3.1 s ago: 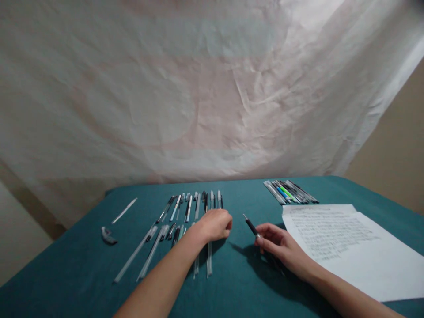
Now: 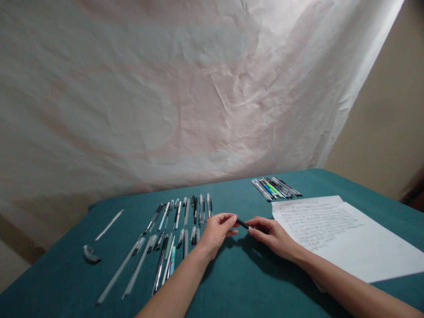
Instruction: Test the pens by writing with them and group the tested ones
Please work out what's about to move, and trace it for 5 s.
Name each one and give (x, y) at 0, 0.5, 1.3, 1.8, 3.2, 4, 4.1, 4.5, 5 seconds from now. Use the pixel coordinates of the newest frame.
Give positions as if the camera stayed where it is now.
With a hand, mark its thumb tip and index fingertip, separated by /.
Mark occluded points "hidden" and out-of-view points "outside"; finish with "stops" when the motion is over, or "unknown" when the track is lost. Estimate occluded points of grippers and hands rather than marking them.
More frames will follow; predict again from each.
black pen: (252, 230) (253, 228) (251, 226) (250, 225) (248, 222) (248, 225) (247, 223) (245, 216) (247, 217)
left hand: (238, 218)/(239, 219) (237, 216)/(239, 215) (236, 215)/(239, 212) (235, 212)/(236, 209) (229, 210)/(231, 206) (229, 209)/(232, 206) (232, 211)/(235, 207) (228, 211)/(230, 208) (231, 213)/(234, 211)
right hand: (251, 231)/(245, 228) (250, 231)/(248, 224) (250, 228)/(251, 232) (250, 224)/(251, 233) (249, 226)/(251, 225) (250, 226)/(250, 234) (249, 226)/(249, 233) (268, 213)/(246, 212) (260, 235)/(247, 215)

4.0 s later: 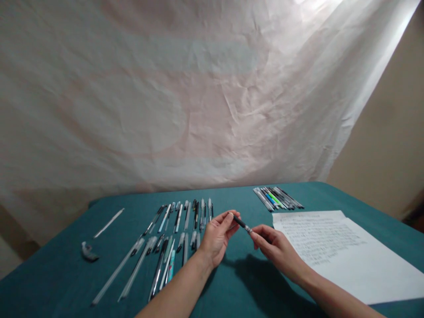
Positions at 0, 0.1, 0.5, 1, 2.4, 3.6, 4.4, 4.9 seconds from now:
black pen: (251, 232) (250, 230) (248, 223) (250, 225) (303, 215) (339, 252) stops
handwritten sheet of paper: (341, 253) (341, 253) (341, 253) (341, 253) (305, 256) stops
left hand: (234, 215)/(236, 213) (236, 217)/(238, 213) (232, 217)/(233, 214) (234, 220)/(238, 217) (289, 301)/(296, 287) (295, 310)/(306, 300) (296, 311)/(303, 299) (295, 311)/(299, 299)
right hand: (253, 234)/(252, 243) (252, 234)/(252, 241) (272, 222)/(250, 219) (264, 243)/(251, 222) (303, 214)/(293, 210) (312, 250)/(318, 257) stops

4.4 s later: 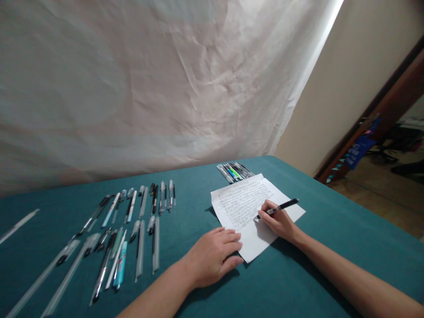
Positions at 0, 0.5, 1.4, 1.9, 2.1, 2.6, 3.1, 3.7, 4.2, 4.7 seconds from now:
black pen: (276, 208) (277, 208) (279, 207) (236, 221) (224, 219) (219, 214) (209, 193) (213, 171) (214, 179) (214, 179)
left hand: (244, 262)/(250, 251) (243, 263)/(248, 251) (243, 263)/(246, 252) (245, 268)/(244, 233) (239, 255)/(239, 235) (234, 248)/(234, 227) (230, 244)/(227, 214) (235, 252)/(233, 233) (233, 251)/(232, 236) (228, 244)/(229, 235)
right hand: (260, 212)/(264, 216) (259, 212)/(263, 216) (261, 209)/(264, 214) (226, 211)/(224, 208) (215, 208)/(215, 205) (217, 202)/(210, 192) (208, 185)/(209, 184) (219, 173)/(220, 174) (218, 175)/(224, 182) (230, 183)/(236, 189)

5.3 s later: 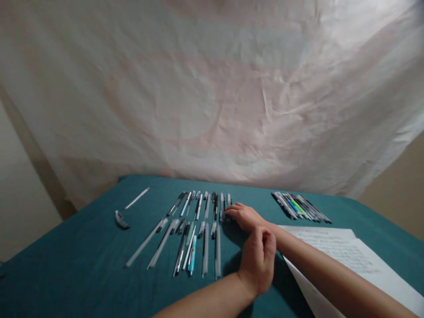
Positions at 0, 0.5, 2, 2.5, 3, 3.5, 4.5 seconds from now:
clear pen barrel: (229, 210) (244, 221) (247, 221) (249, 221) stops
thin black pen refill: (240, 208) (245, 210) (246, 209) (249, 207) (256, 190) (258, 192) (250, 207)
left hand: (271, 237)/(275, 241) (268, 235)/(270, 231) (252, 224)/(248, 217) (253, 226)/(249, 218) (255, 226)/(251, 219) stops
right hand: (235, 216)/(224, 215) (246, 233)/(245, 235) (250, 205)/(250, 201) (250, 205)/(248, 203) (256, 191)/(255, 192) (258, 192)/(257, 194) (231, 200)/(232, 199)

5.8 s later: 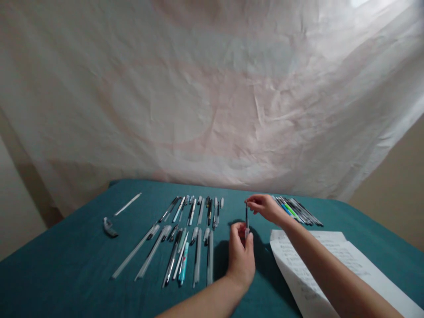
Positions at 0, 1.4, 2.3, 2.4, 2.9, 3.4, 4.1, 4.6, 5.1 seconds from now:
clear pen barrel: (247, 227) (250, 228) (248, 227) (250, 226) (260, 228) (261, 229) (262, 230) stops
thin black pen refill: (246, 215) (251, 216) (248, 215) (252, 214) (263, 218) (264, 219) hidden hidden hidden
clear pen cap: (222, 202) (222, 202) (244, 204) (258, 202) (279, 194) (279, 198) (274, 210) (274, 210) (273, 214)
left hand: (251, 234)/(248, 228) (252, 236)/(250, 229) (252, 234)/(249, 228) (254, 236)/(251, 228) (261, 238)/(259, 233) (262, 239)/(260, 233) (262, 239)/(263, 231) stops
right hand: (248, 205)/(244, 206) (242, 199)/(242, 203) (244, 206)/(247, 210) (255, 203)/(256, 204) (280, 196)/(272, 189) (281, 198)/(272, 191) (272, 216)/(269, 215) (272, 216)/(266, 214) (275, 208)/(270, 211)

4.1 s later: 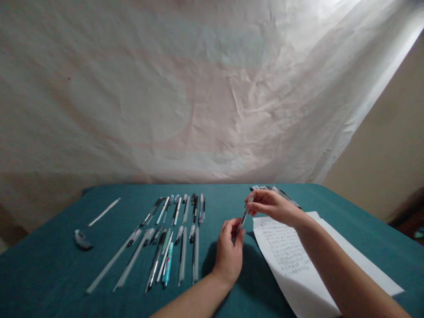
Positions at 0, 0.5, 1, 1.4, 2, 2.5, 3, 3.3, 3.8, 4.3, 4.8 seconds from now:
clear pen barrel: (242, 222) (243, 221) (244, 221) (244, 221) (245, 220) (244, 219) (245, 220) (243, 219) (244, 220) (242, 220) (255, 225)
clear pen cap: (250, 201) (250, 201) (250, 205) (250, 206) (249, 207) (247, 206) (247, 208) (244, 209) (244, 209) (243, 209) (255, 205)
left hand: (243, 230)/(243, 222) (244, 231)/(245, 222) (244, 231)/(244, 223) (244, 231)/(244, 223) (244, 231)/(243, 223) (244, 231)/(243, 224) (249, 234)/(248, 227) (250, 234)/(247, 229) (249, 234)/(244, 230) (248, 232)/(243, 229) (262, 242)/(253, 222)
right hand: (249, 207)/(247, 206) (249, 207)/(245, 205) (252, 198)/(249, 202) (252, 199)/(249, 203) (253, 201)/(244, 200) (251, 200)/(244, 202) (250, 202)/(241, 203) (246, 202)/(239, 204) (243, 203)/(236, 204) (240, 201)/(234, 202) (259, 220)/(244, 214)

